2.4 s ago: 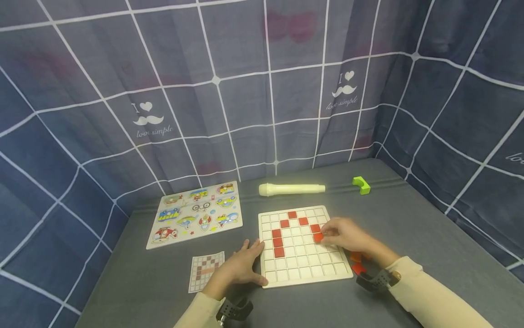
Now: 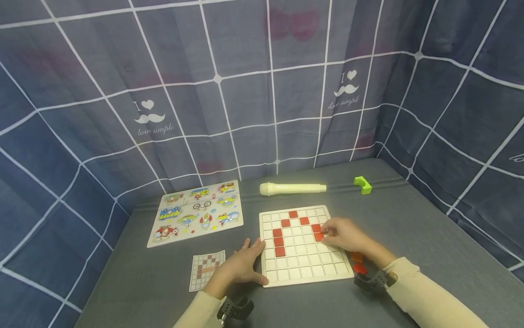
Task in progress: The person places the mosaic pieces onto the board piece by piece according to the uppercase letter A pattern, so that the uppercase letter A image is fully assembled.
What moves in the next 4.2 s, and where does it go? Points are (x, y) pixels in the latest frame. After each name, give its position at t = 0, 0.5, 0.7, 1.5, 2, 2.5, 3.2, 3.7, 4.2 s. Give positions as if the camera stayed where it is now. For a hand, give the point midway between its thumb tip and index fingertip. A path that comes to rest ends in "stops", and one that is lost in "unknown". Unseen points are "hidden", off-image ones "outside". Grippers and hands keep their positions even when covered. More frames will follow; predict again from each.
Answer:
red square mosaic tile: (359, 269) (359, 269) (359, 269) (359, 269) (360, 270) (363, 272) (365, 274) (357, 255) (328, 248)
right hand: (322, 240) (337, 233) (362, 232) (365, 276) (363, 279) (364, 279) (368, 280) (361, 262) (332, 253)

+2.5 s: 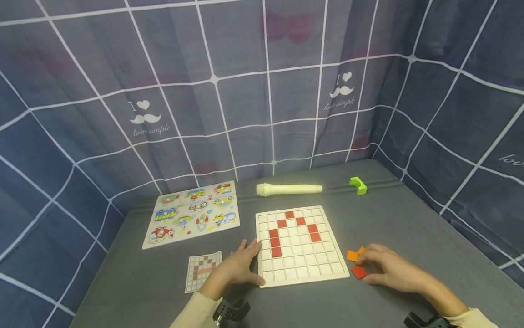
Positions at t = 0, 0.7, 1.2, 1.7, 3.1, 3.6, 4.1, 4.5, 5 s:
red square mosaic tile: (359, 272) (361, 273) (353, 255) (324, 248) (319, 248) stops
right hand: (360, 279) (363, 279) (356, 261) (328, 253) (322, 252) stops

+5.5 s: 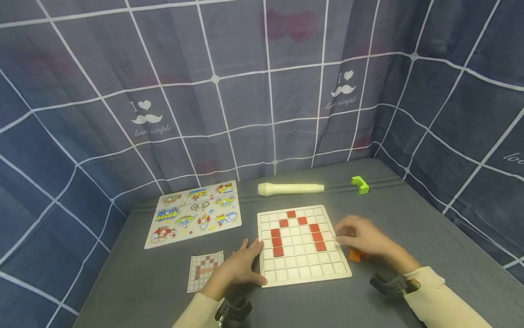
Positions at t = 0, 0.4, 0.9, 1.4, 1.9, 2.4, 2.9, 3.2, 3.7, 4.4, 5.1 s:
orange square mosaic tile: hidden (376, 251) (376, 251) (378, 252) (379, 253) (379, 253) (378, 252) (378, 252) (375, 246) (356, 242) (319, 238)
right hand: (337, 238) (374, 245) (378, 254) (380, 256) (381, 257) (382, 258) (383, 257) (382, 257) (380, 252) (360, 246) (322, 242)

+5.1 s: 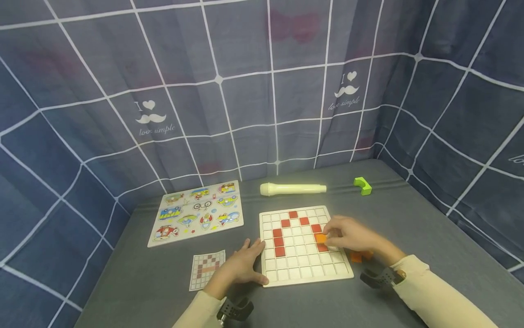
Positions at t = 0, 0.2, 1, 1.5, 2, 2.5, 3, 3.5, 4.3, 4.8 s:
orange square mosaic tile: (321, 239) (310, 240) (290, 241) stops
right hand: (324, 243) (313, 245) (291, 243) (290, 243) (291, 243) (290, 244) (291, 243) (296, 238) (369, 262) (369, 258)

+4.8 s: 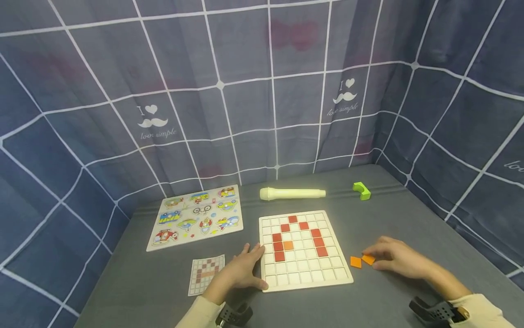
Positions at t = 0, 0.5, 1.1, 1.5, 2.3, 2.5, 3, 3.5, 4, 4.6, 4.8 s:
orange square mosaic tile: (368, 260) (370, 260) (366, 254) (348, 246) (310, 242) (306, 244) (299, 245) stops
right hand: (368, 262) (371, 262) (369, 259) (352, 251) (313, 246) (309, 247) (302, 248) stops

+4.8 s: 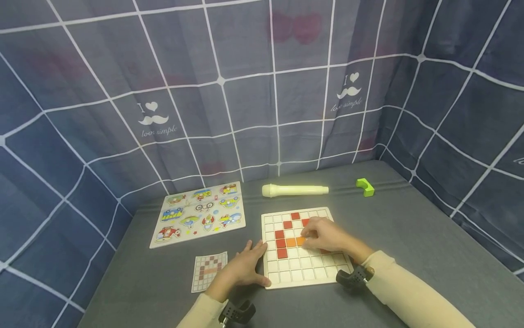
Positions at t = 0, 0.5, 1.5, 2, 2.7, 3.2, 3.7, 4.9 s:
orange square mosaic tile: (359, 260) (359, 260) (359, 260) (359, 260) (361, 259) (362, 259) (362, 259) (344, 240)
right hand: (301, 245) (301, 244) (346, 247) (359, 262) (363, 263) (364, 264) (367, 265) (348, 245)

